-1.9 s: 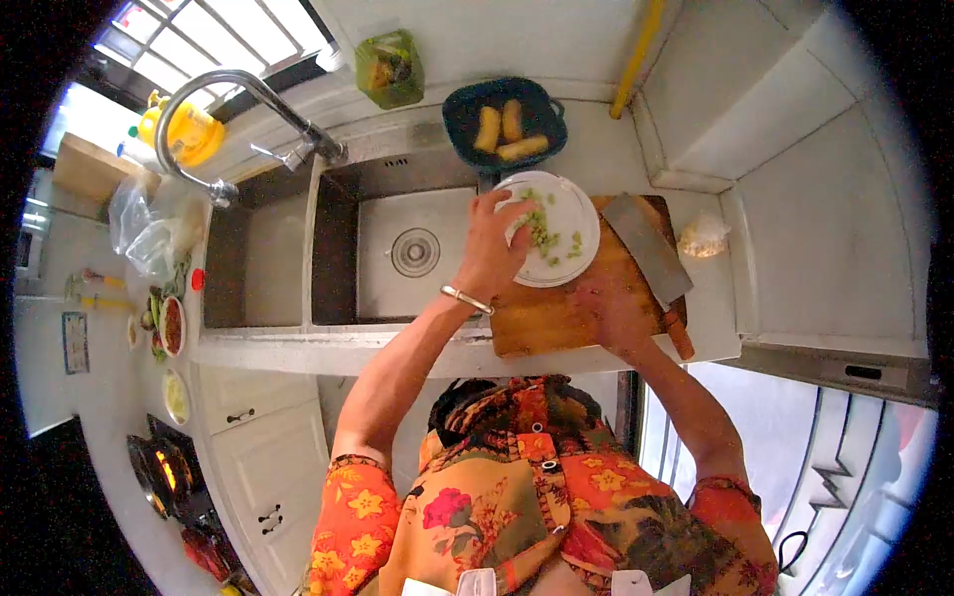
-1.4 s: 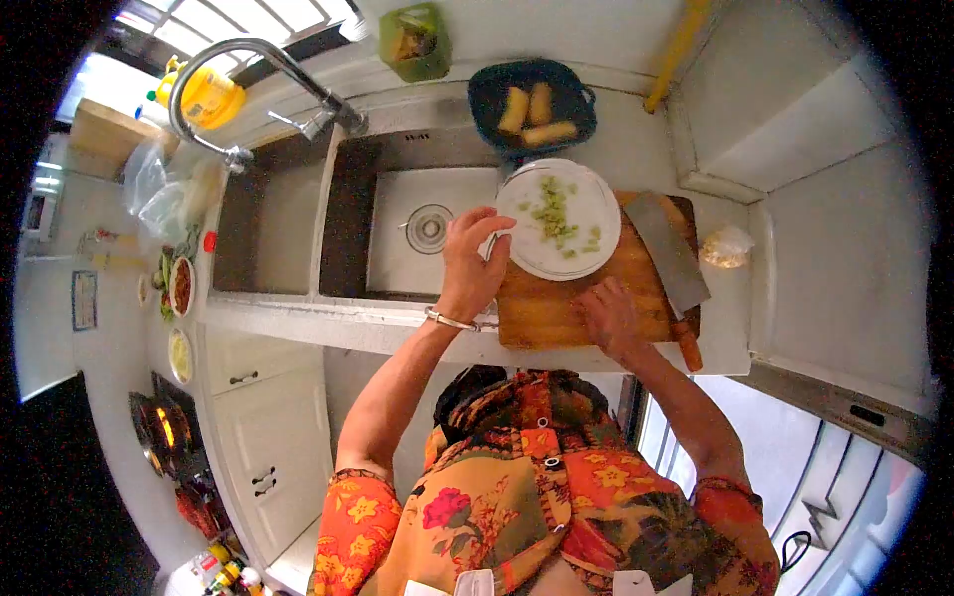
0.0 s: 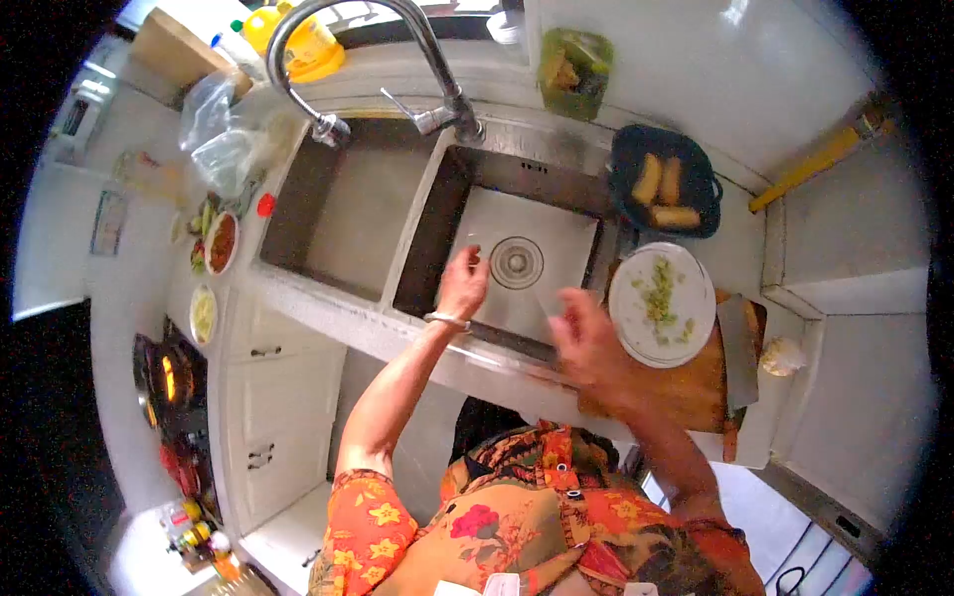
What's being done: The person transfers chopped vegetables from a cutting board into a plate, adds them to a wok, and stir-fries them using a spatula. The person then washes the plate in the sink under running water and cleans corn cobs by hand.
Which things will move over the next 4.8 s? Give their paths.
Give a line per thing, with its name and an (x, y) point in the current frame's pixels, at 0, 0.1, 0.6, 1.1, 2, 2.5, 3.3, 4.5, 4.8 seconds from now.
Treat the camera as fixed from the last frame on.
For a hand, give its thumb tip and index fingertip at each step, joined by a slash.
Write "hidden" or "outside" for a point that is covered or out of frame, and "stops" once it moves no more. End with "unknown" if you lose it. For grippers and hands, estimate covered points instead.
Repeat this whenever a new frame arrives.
white plate: (662, 304) (662, 304) (662, 304) (662, 304) (662, 308) (542, 314) (371, 319) (386, 315) (381, 318)
left hand: (486, 261)/(475, 246) (498, 255)/(479, 224) (517, 254)/(512, 220) (494, 247)/(496, 219) (565, 274)/(570, 256) (501, 289)/(515, 279) (325, 343)/(338, 327) (339, 337)/(354, 319) (335, 342)/(349, 320)
right hand: (553, 324)/(565, 292) (512, 292)/(526, 261) (542, 265)/(555, 241) (508, 299)/(527, 269) (672, 357)/(685, 349) (599, 360)/(612, 324) (607, 275)/(633, 253) (636, 278)/(666, 264) (638, 265)/(662, 249)

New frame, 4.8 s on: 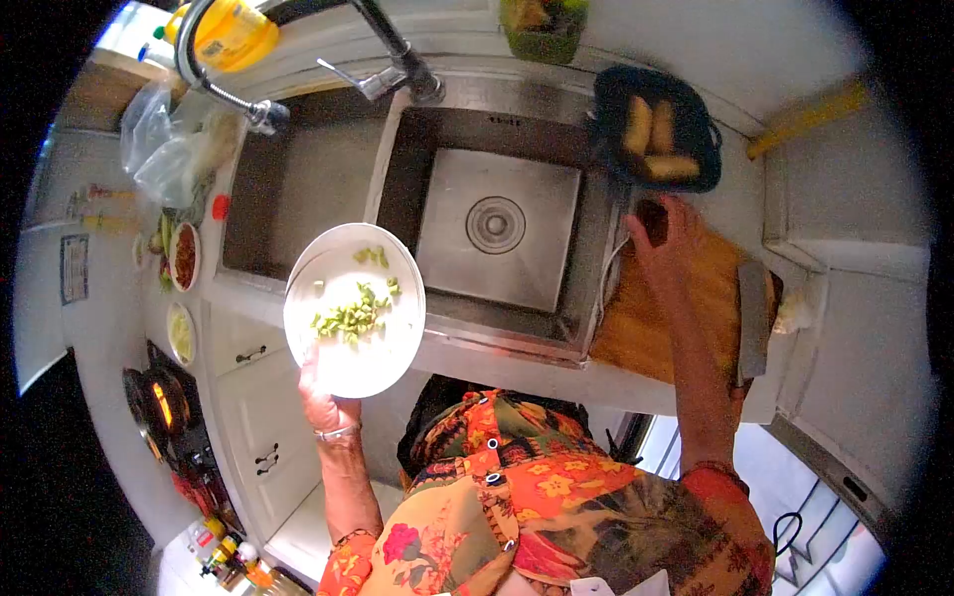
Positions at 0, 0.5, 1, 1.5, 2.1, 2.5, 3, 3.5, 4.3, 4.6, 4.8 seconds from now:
white plate: (355, 310) (350, 316) (357, 314) (351, 320) (251, 411) (173, 421) (143, 420) (126, 399) (115, 368) stops
left hand: (309, 348)/(321, 321) (313, 352)/(324, 338) (317, 351)/(322, 334) (310, 374)/(325, 347) (226, 480)/(231, 441) (162, 480)/(163, 452) (132, 468)/(137, 442) (114, 437)/(122, 422) (102, 398)/(109, 389) (103, 404)/(107, 397) (103, 409)/(110, 392)
right hand: (633, 217)/(659, 198) (552, 219)/(558, 207) (551, 248)/(549, 243) (534, 159)/(520, 135) (217, 438)/(206, 419) (178, 477)/(171, 477) (142, 428)/(138, 433) (109, 392)/(103, 397) (133, 355)/(128, 356) (129, 340)/(127, 344) (113, 383)/(109, 385)

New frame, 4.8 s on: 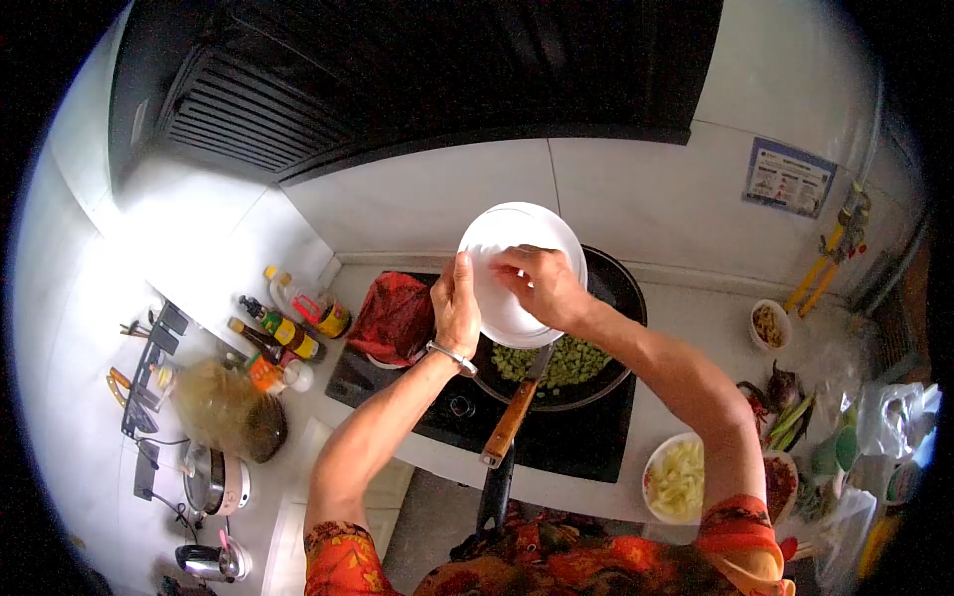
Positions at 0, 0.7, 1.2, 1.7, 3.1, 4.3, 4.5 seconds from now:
white plate: (520, 273) (503, 266) (515, 261) (530, 265) (479, 236) (424, 244) (463, 264)
left hand: (457, 254)/(482, 255) (458, 255)/(461, 236) (471, 252)/(471, 226) (482, 269)/(479, 231) (415, 244)/(417, 228) (353, 242)/(368, 230) (385, 259)/(422, 249)
right hand: (505, 277)/(499, 266) (595, 303)/(579, 295) (580, 309)/(568, 299) (566, 226)/(569, 237) (558, 356)/(553, 341) (539, 326)/(551, 286) (596, 382)/(606, 359)

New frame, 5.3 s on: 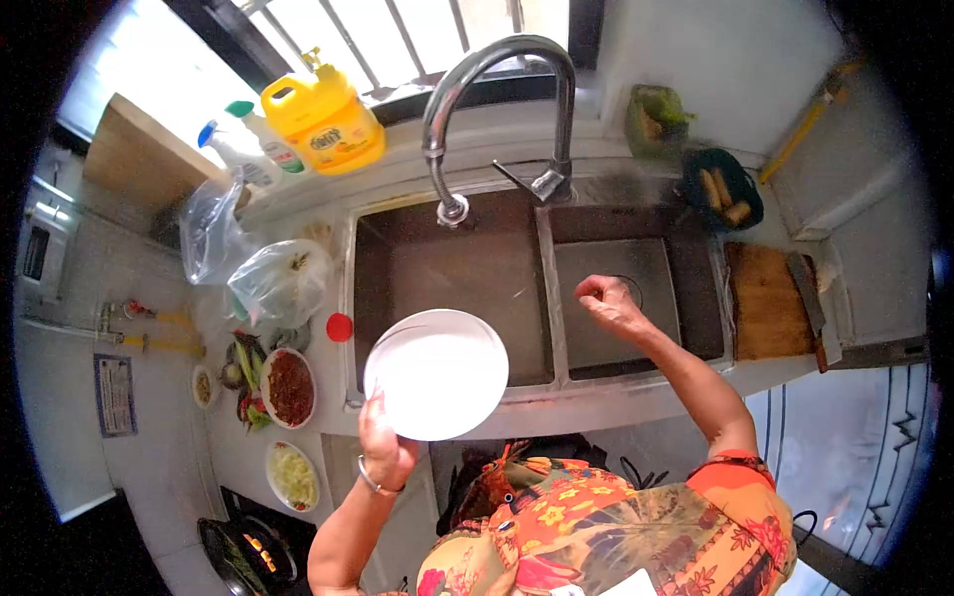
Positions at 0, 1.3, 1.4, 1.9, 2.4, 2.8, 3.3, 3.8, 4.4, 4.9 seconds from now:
white plate: (437, 374) (473, 291) (473, 287) (477, 271) (469, 266) (474, 267) (474, 265) (462, 264) (410, 267) (468, 269)
left hand: (379, 384)/(398, 372) (425, 293)/(440, 287) (422, 289)/(440, 283) (424, 270)/(452, 265) (428, 268)/(442, 265) (430, 267)/(451, 264) (436, 268)/(447, 263) (442, 280)/(445, 270) (386, 286)/(375, 267) (425, 275)/(437, 273)
right hand: (585, 299)/(581, 293) (501, 171)/(505, 153) (487, 175)/(498, 166) (491, 173)/(498, 175) stops

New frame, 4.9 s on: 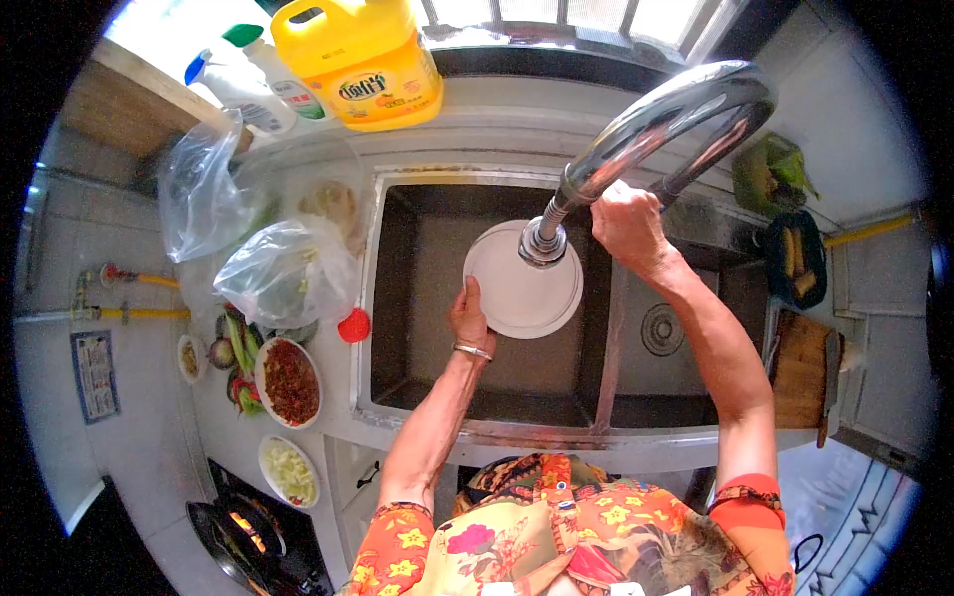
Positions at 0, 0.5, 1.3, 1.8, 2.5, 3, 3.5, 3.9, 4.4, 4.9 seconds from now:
white plate: (523, 279) (524, 281) (523, 275) (522, 276) (432, 385) (328, 505) (295, 533) (288, 513) (265, 486) (268, 465)
floral bowl of pale sliced vegetables: (289, 471) (289, 471) (289, 471) (289, 471) (289, 471) (289, 471) (271, 460) (227, 422) (197, 408) (197, 408)
left hand: (470, 278)/(483, 274) (469, 280)/(488, 272) (467, 279)/(487, 269) (464, 283)/(486, 273) (378, 422)/(405, 385) (312, 536)/(322, 507) (293, 561)/(296, 538) (288, 549)/(291, 526) (266, 519)/(269, 495) (269, 498)/(276, 480)
right hand: (591, 192)/(596, 192) (592, 192)/(597, 190) (591, 193)/(596, 192) (593, 185)/(600, 184) (578, 257)/(578, 250) (344, 459)/(342, 448) (288, 476)/(286, 458) (230, 441)/(237, 435) (236, 458)/(242, 450) (240, 436)/(245, 429)

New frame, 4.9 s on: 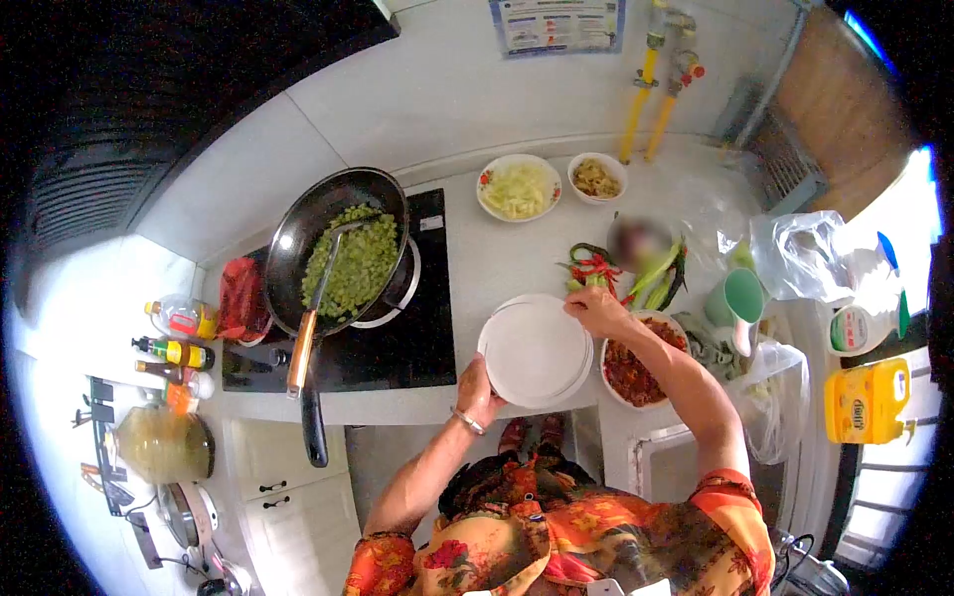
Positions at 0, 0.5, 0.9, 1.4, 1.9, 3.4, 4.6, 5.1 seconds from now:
metal spatula with wooden handle: (312, 310) (312, 310) (312, 310) (312, 306) (371, 226) (391, 258) (354, 246) (383, 194)
left hand: (478, 351)/(497, 350) (487, 361)/(491, 358) (437, 412)/(434, 395) (347, 469)/(349, 464) (340, 474)/(346, 473) (362, 493)/(366, 494) (352, 485)/(361, 490) (362, 488)/(368, 487)
right hand: (567, 308)/(573, 311) (567, 312)/(568, 310) (437, 312)/(429, 282) (260, 373)/(280, 358) (325, 271)/(321, 243) (360, 305)/(345, 265) (275, 268)/(274, 231) (306, 205)/(296, 180)

